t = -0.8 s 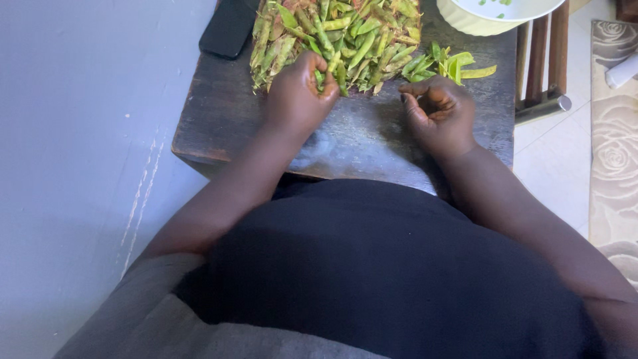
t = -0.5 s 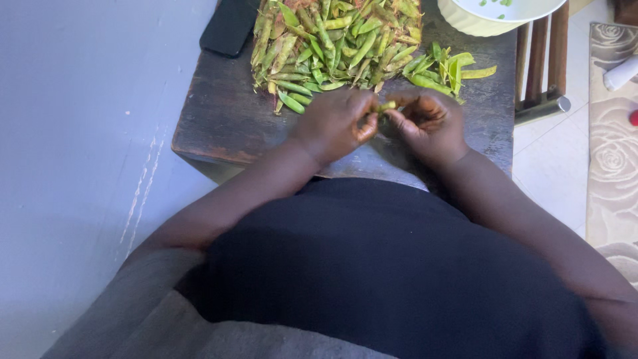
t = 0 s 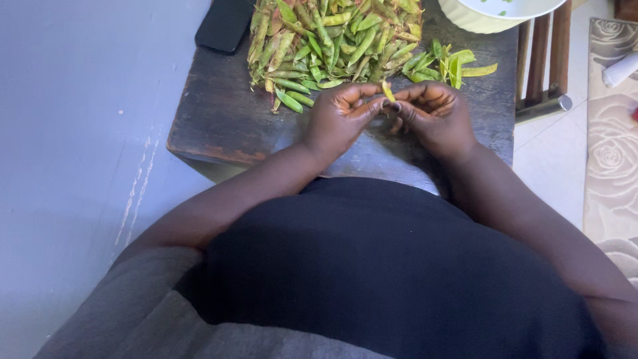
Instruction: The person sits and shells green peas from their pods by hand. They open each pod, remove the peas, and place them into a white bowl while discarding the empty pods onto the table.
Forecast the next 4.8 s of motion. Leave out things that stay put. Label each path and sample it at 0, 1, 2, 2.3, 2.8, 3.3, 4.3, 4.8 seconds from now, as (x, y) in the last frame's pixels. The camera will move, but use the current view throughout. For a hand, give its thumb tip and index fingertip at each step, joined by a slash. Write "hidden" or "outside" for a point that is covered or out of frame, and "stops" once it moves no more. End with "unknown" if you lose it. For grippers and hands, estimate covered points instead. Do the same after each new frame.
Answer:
yellowish-green pea pod: (388, 94) (389, 106) (393, 105) (391, 104) (391, 121) (390, 93) (384, 99) (384, 104)
left hand: (381, 104)/(382, 93) (379, 119)/(382, 109) (382, 119)/(385, 109) (384, 117)/(386, 110) (384, 129)/(386, 126) (382, 102)/(386, 105) (383, 109)/(387, 104) (384, 105)/(382, 107)
right hand: (397, 105)/(396, 101) (391, 110)/(396, 112) (397, 106)/(399, 108) (399, 105)/(401, 108) (397, 122)/(401, 121) (394, 109)/(395, 109) (401, 99)/(401, 108) (398, 100)/(401, 109)

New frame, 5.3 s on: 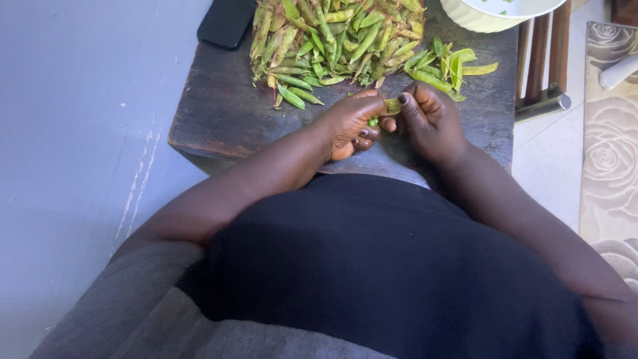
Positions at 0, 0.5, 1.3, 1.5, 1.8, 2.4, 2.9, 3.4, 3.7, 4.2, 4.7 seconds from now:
yellowish-green pea pod: (389, 106) (390, 103) (441, 73) stops
bright green pea pod: hidden hidden (366, 105) (376, 100) (382, 97) (390, 94) (391, 103) (391, 107) (392, 104) (391, 106) (389, 95)
handful of shelled green peas: (373, 122) (370, 122) (333, 103) (341, 104) (353, 107) (353, 107) (357, 112) (358, 114) (357, 111) (359, 113) hidden
left hand: (388, 103)/(386, 107) (384, 106)/(389, 104) (333, 87)/(340, 93) (349, 77)/(352, 92) (385, 106)/(388, 86) (385, 109)/(385, 101) (387, 115)/(387, 109) (386, 117)/(383, 114) (387, 113)/(386, 111) (387, 115)/(384, 118) (383, 102)/(385, 106)
right hand: (402, 99)/(401, 111) (404, 97)/(411, 110) (385, 112)/(386, 104) (395, 102)/(398, 98) (400, 103)/(397, 108) (398, 112)/(389, 116) (400, 104)/(400, 105) (399, 109)/(402, 112) (400, 106)/(400, 110) (401, 106)/(402, 109) (399, 104)/(401, 104)

